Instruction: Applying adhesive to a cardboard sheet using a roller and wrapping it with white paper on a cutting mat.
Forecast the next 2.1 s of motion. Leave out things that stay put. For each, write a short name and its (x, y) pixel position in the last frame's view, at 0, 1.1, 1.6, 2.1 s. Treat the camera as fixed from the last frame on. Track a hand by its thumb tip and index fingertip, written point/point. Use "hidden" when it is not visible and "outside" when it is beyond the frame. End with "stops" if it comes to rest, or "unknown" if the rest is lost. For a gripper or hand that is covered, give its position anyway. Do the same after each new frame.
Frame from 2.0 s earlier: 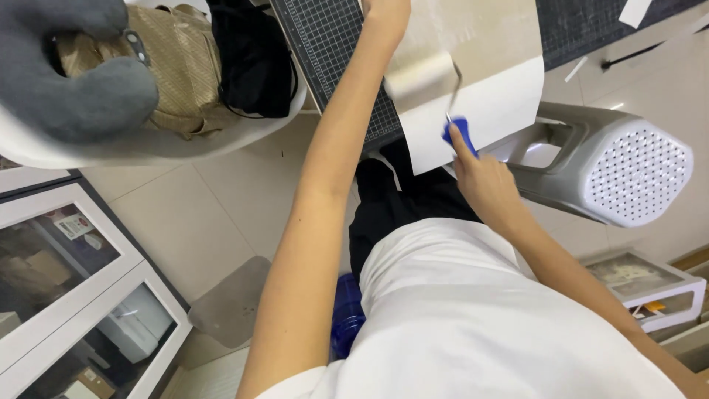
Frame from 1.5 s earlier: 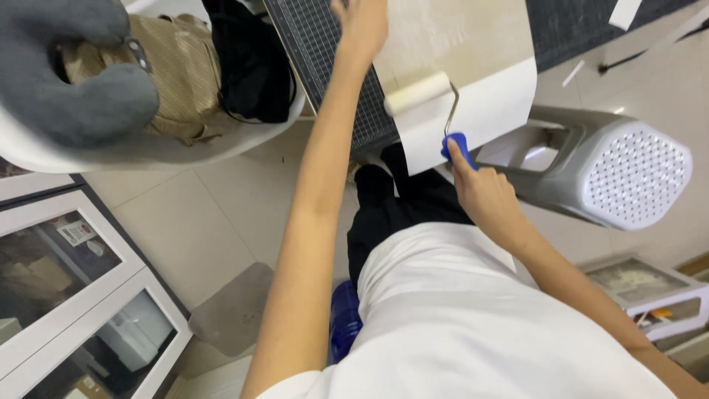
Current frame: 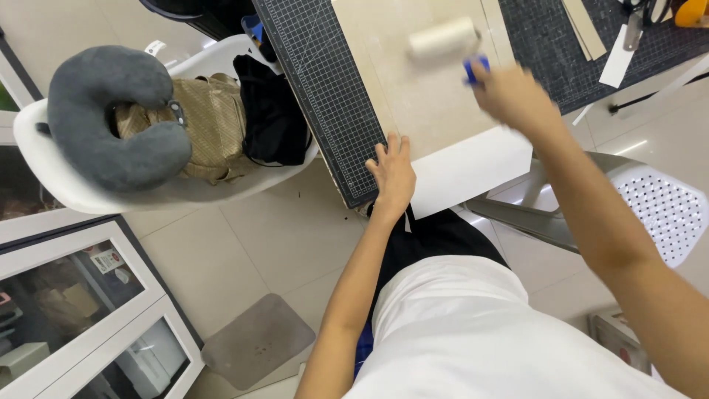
paint roller with blue handle: (474, 55) (444, 3) (449, 42) (432, 68)
right hand: (476, 85)/(474, 79) (459, 28)/(445, 5) (462, 69)/(445, 49) (441, 92)/(424, 76)

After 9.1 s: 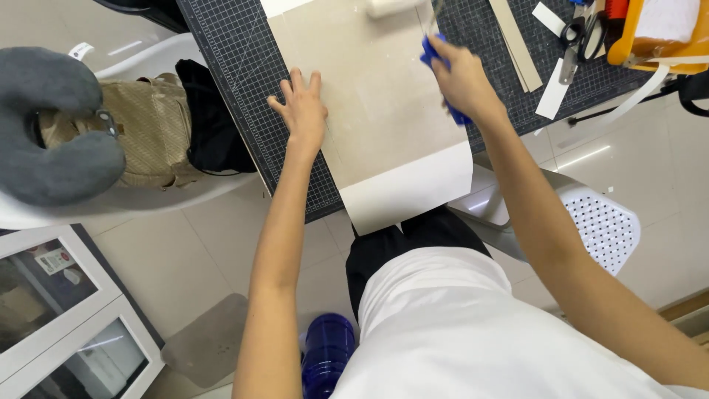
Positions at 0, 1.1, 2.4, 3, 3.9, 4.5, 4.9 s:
paint roller with blue handle: (432, 31) (442, 146) (394, 157) (316, 49) (656, 86) outside (692, 59)
left hand: (311, 109)/(317, 75) (313, 105)/(316, 73) (299, 94)/(313, 70) (281, 103)/(282, 76) (290, 85)/(314, 69) (404, 105)/(398, 71) (387, 112)/(388, 69)
right hand: (437, 57)/(430, 33) (450, 177)/(440, 155) (395, 191)/(389, 169) (316, 73)/(310, 51) (629, 114)/(662, 88) (650, 53)/(656, 38) outside

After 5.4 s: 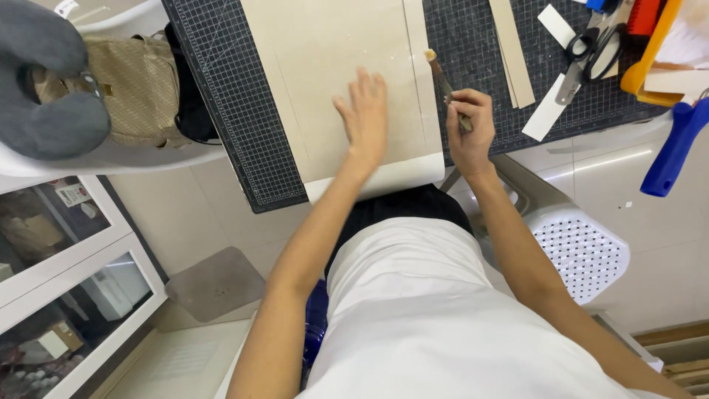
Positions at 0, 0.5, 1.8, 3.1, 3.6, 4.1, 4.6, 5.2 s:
small wooden glue brush: (448, 91) (443, 147) (431, 78) outside outside (368, 23) (365, 41) (378, 76)
left hand: (374, 109)/(382, 84) (418, 163)/(427, 137) (411, 162)/(426, 138) (412, 168)/(428, 135) (412, 165)/(428, 135) (413, 166)/(426, 135) (413, 168)/(425, 138) (415, 173)/(429, 139)
right hand: (452, 105)/(453, 106) (445, 160)/(448, 158) (432, 99)/(433, 98) outside (396, 9)/(397, 12) (370, 30)/(370, 35) (366, 50)/(366, 55) (382, 85)/(379, 87)

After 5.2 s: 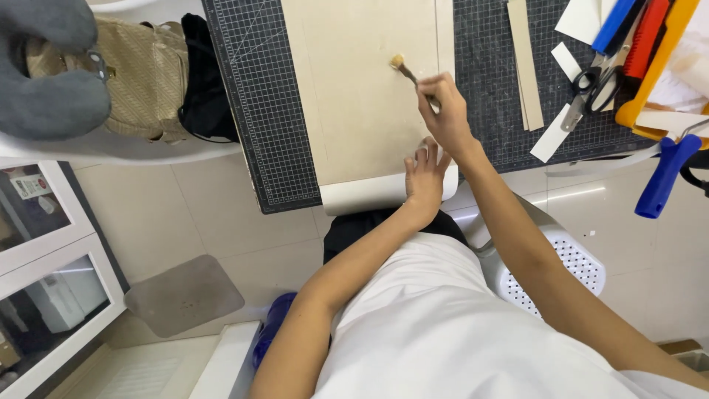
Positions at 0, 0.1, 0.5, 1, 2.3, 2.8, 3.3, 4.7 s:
small wooden glue brush: (418, 83) (423, 73) (446, 80) (436, 120) (689, 120) stops
long narrow cardboard strip: (445, 55) (445, 55) (445, 55) (445, 55) (491, 72) (494, 74) (524, 85) (496, 31)
left hand: (430, 182)/(447, 150) (430, 182)/(447, 150) (428, 178)/(444, 149) (428, 174)/(441, 152) (406, 127)/(420, 108) (407, 126)/(422, 109) (400, 128)/(418, 109) (410, 45)/(441, 9)
right hand: (420, 92)/(420, 93) (426, 82)/(426, 82) (449, 90)/(449, 93) (445, 135)/(446, 136) (461, 100)/(460, 95) (464, 101)/(464, 96) (477, 99)/(475, 104) (451, 107)/(461, 88)

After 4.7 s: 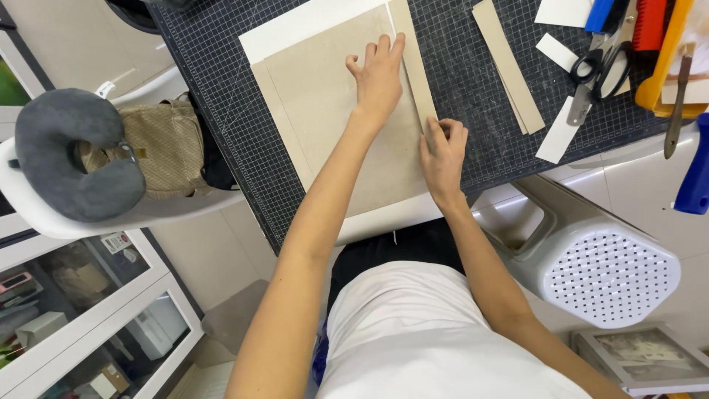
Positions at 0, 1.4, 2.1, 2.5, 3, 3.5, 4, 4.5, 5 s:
long narrow cardboard strip: (418, 83) (418, 86) (422, 86) (425, 89) (428, 107) stops
left hand: (378, 78)/(401, 36) (380, 72)/(400, 39) (379, 72)/(401, 37) (375, 72)/(403, 33) (368, 81)/(397, 56) (366, 79)/(387, 66) stops
right hand: (426, 134)/(429, 116) (426, 134)/(428, 114) (434, 144)/(437, 125) (437, 148)/(435, 132) (451, 185)/(455, 176) stops

